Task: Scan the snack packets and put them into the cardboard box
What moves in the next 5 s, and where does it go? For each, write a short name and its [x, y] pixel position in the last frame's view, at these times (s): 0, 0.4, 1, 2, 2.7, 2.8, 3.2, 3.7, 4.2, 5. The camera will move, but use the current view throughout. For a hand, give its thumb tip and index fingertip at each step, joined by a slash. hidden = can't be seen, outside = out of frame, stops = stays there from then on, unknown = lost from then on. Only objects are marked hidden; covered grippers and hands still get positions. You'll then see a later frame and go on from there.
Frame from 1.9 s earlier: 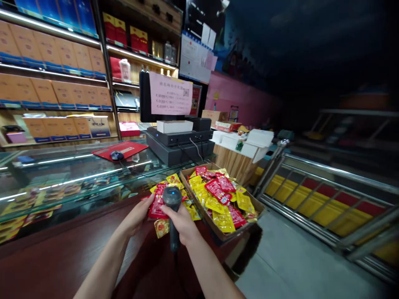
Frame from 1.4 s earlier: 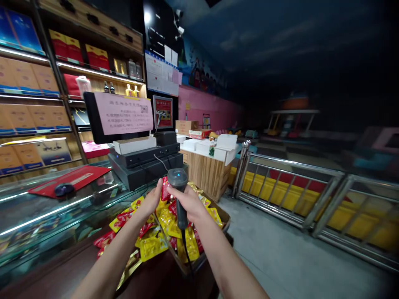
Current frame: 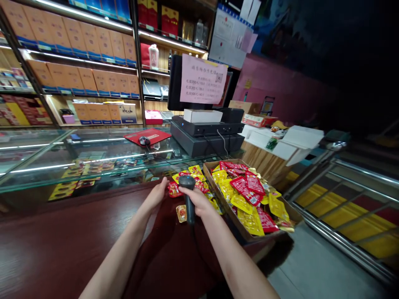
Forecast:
black handheld barcode scanner: [188, 194] [187, 196] [171, 211] [191, 216] [196, 213] [199, 212] [238, 200] [280, 172] [238, 197] [206, 224]
red snack packet: [174, 189] [175, 190] [172, 187] [179, 190] [181, 191] [183, 190] [212, 190] [244, 168] hidden hidden
left hand: [167, 178]/[173, 182] [172, 181]/[177, 189] [174, 190]/[174, 191] [185, 202]/[181, 191] [187, 203]/[185, 192] [189, 202]/[188, 193] [207, 174]/[220, 186] [240, 148]/[238, 161] [202, 172]/[204, 180] [195, 215]/[196, 205]
right hand: [179, 187]/[179, 187] [178, 186]/[178, 186] [172, 224]/[170, 195] [181, 206]/[183, 211] [186, 204]/[187, 199] [189, 203]/[189, 195] [228, 189]/[225, 184] [270, 159]/[271, 161] [230, 187]/[227, 184] [196, 215]/[194, 209]

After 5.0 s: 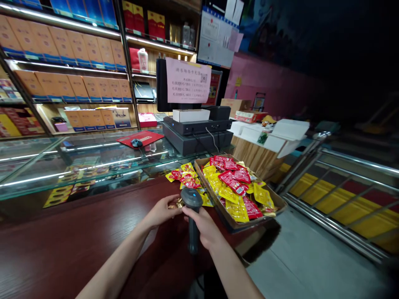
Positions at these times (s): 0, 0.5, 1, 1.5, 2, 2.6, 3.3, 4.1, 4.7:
black handheld barcode scanner: [193, 214] [189, 207] [179, 229] [179, 228] [195, 208] [269, 167] [239, 185] [199, 208] [183, 210]
gold foil snack packet: [176, 203] [171, 198] [165, 192] [165, 192] [175, 200] [229, 164] [233, 167] [238, 172] [238, 172]
yellow snack packet: [206, 200] [206, 200] [206, 200] [206, 200] [206, 200] [206, 200] [206, 200] [186, 203] [163, 197]
left hand: [184, 208]/[186, 199] [172, 200]/[169, 193] [164, 191]/[165, 187] [163, 191]/[164, 187] [168, 187]/[181, 192] [224, 139]/[242, 156] [197, 152]/[209, 165] [192, 205]/[191, 196] [163, 197]/[164, 192]
right hand: [183, 207]/[183, 202] [177, 201]/[177, 201] [166, 224]/[172, 226] [166, 223]/[171, 226] [184, 202]/[184, 197] [257, 157]/[251, 157] [229, 176]/[224, 172] [188, 206]/[188, 198] [171, 205]/[174, 198]

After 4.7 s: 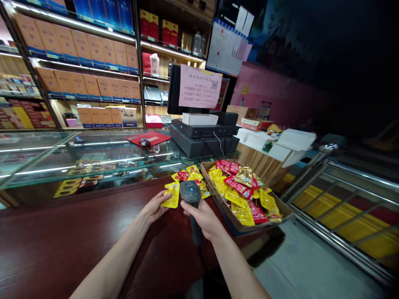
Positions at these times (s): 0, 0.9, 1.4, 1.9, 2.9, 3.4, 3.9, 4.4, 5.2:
black handheld barcode scanner: [193, 208] [183, 216] [206, 202] [244, 158] [205, 205] [198, 212] [191, 218] [191, 218] [240, 169]
yellow snack packet: [171, 195] [169, 193] [188, 203] [227, 163] hidden hidden hidden hidden hidden
red snack packet: [196, 186] [196, 186] [196, 186] [196, 186] [179, 190] [176, 189] [176, 188] [175, 189] [217, 164]
left hand: [171, 195]/[171, 190] [174, 199]/[173, 191] [180, 185]/[188, 192] unknown
right hand: [182, 202]/[183, 196] [171, 211]/[172, 209] [196, 200]/[195, 192] [236, 154]/[237, 153] [197, 199]/[198, 202] [189, 206]/[191, 211] [181, 213]/[184, 214] [181, 215]/[184, 215] [232, 164]/[233, 163]

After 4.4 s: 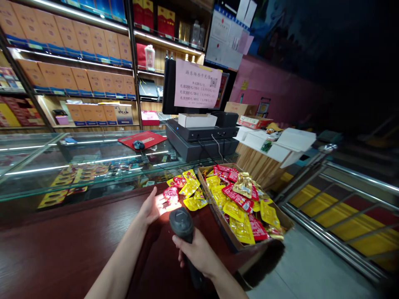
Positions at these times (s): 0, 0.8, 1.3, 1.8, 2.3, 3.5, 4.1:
black handheld barcode scanner: [186, 239] [240, 183] [246, 197] [207, 218] [197, 225] [183, 222] [179, 218]
red snack packet: [170, 199] [217, 175] hidden hidden hidden hidden hidden
yellow snack packet: [190, 188] [190, 188] [190, 188] [187, 186] [176, 219] [170, 200] [167, 198]
left hand: [158, 187]/[172, 193] [207, 159]/[219, 169] [206, 172]/[205, 178] [199, 208]/[199, 196] [180, 220]/[180, 211] [176, 208]/[173, 198] [172, 204]/[168, 196]
right hand: [174, 236]/[178, 234] [231, 179]/[232, 177] [239, 192]/[236, 186] [200, 212]/[198, 205] [189, 220]/[188, 215] [172, 213]/[174, 219] [170, 212]/[172, 219]

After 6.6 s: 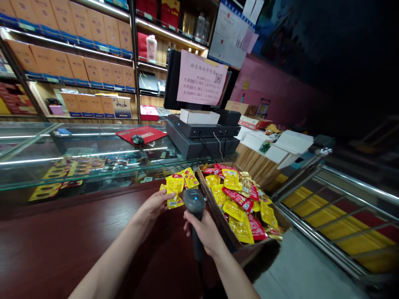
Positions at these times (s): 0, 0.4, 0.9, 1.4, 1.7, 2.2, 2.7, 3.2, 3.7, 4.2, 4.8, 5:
black handheld barcode scanner: [196, 218] [187, 241] [184, 238] [186, 238] [188, 238] [213, 222] [274, 180] [250, 188] [182, 194] [178, 196] [171, 207] [171, 206]
yellow snack packet: [174, 200] [175, 201] [173, 200] [174, 201] [174, 200] [192, 206] [241, 167] [237, 169] [234, 171] stops
yellow snack packet: [175, 185] [175, 185] [175, 185] [175, 185] [175, 185] [175, 185] [175, 185] [175, 185] [175, 185] [164, 196] [156, 186] [156, 185]
left hand: [178, 195]/[179, 191] [175, 193]/[176, 192] [173, 191]/[175, 192] [175, 192]/[176, 192] [175, 192]/[176, 192] [196, 202]/[198, 199] [247, 158]/[248, 163] [199, 159]/[198, 161] [162, 183]/[163, 186] [165, 198]/[164, 190] [161, 189]/[162, 181] [161, 189]/[162, 180]
right hand: [185, 212]/[187, 213] [175, 238]/[179, 235] [172, 235]/[176, 233] [174, 234]/[178, 234] [177, 234]/[179, 231] [204, 220]/[204, 206] [263, 172]/[259, 168] [241, 181]/[238, 179] [175, 190]/[176, 190] [169, 191]/[171, 191] [161, 202]/[165, 205] [161, 202]/[165, 205]

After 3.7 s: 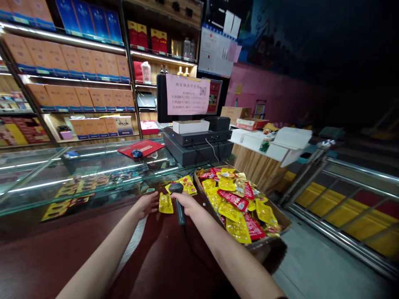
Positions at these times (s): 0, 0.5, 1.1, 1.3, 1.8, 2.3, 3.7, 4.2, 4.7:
black handheld barcode scanner: [178, 200] [175, 203] [166, 212] [166, 212] [170, 208] [187, 205] [250, 183] [188, 185] [186, 191]
yellow snack packet: [166, 203] [161, 205] [156, 195] [156, 194] [158, 198] [174, 204] [228, 181] [232, 183] [232, 183]
left hand: [160, 192]/[162, 194] [163, 206]/[163, 199] [158, 197]/[160, 190] [158, 197]/[160, 189] [161, 198]/[162, 191] [165, 187]/[176, 190] [198, 156]/[203, 166] [175, 173]/[178, 181] [181, 197]/[179, 187]
right hand: [171, 197]/[172, 196] [166, 199]/[168, 199] [156, 208]/[161, 212] [157, 208]/[160, 212] [161, 206]/[163, 201] [178, 200]/[177, 194] [240, 175]/[239, 175] [181, 181]/[180, 180] [179, 193]/[179, 187]

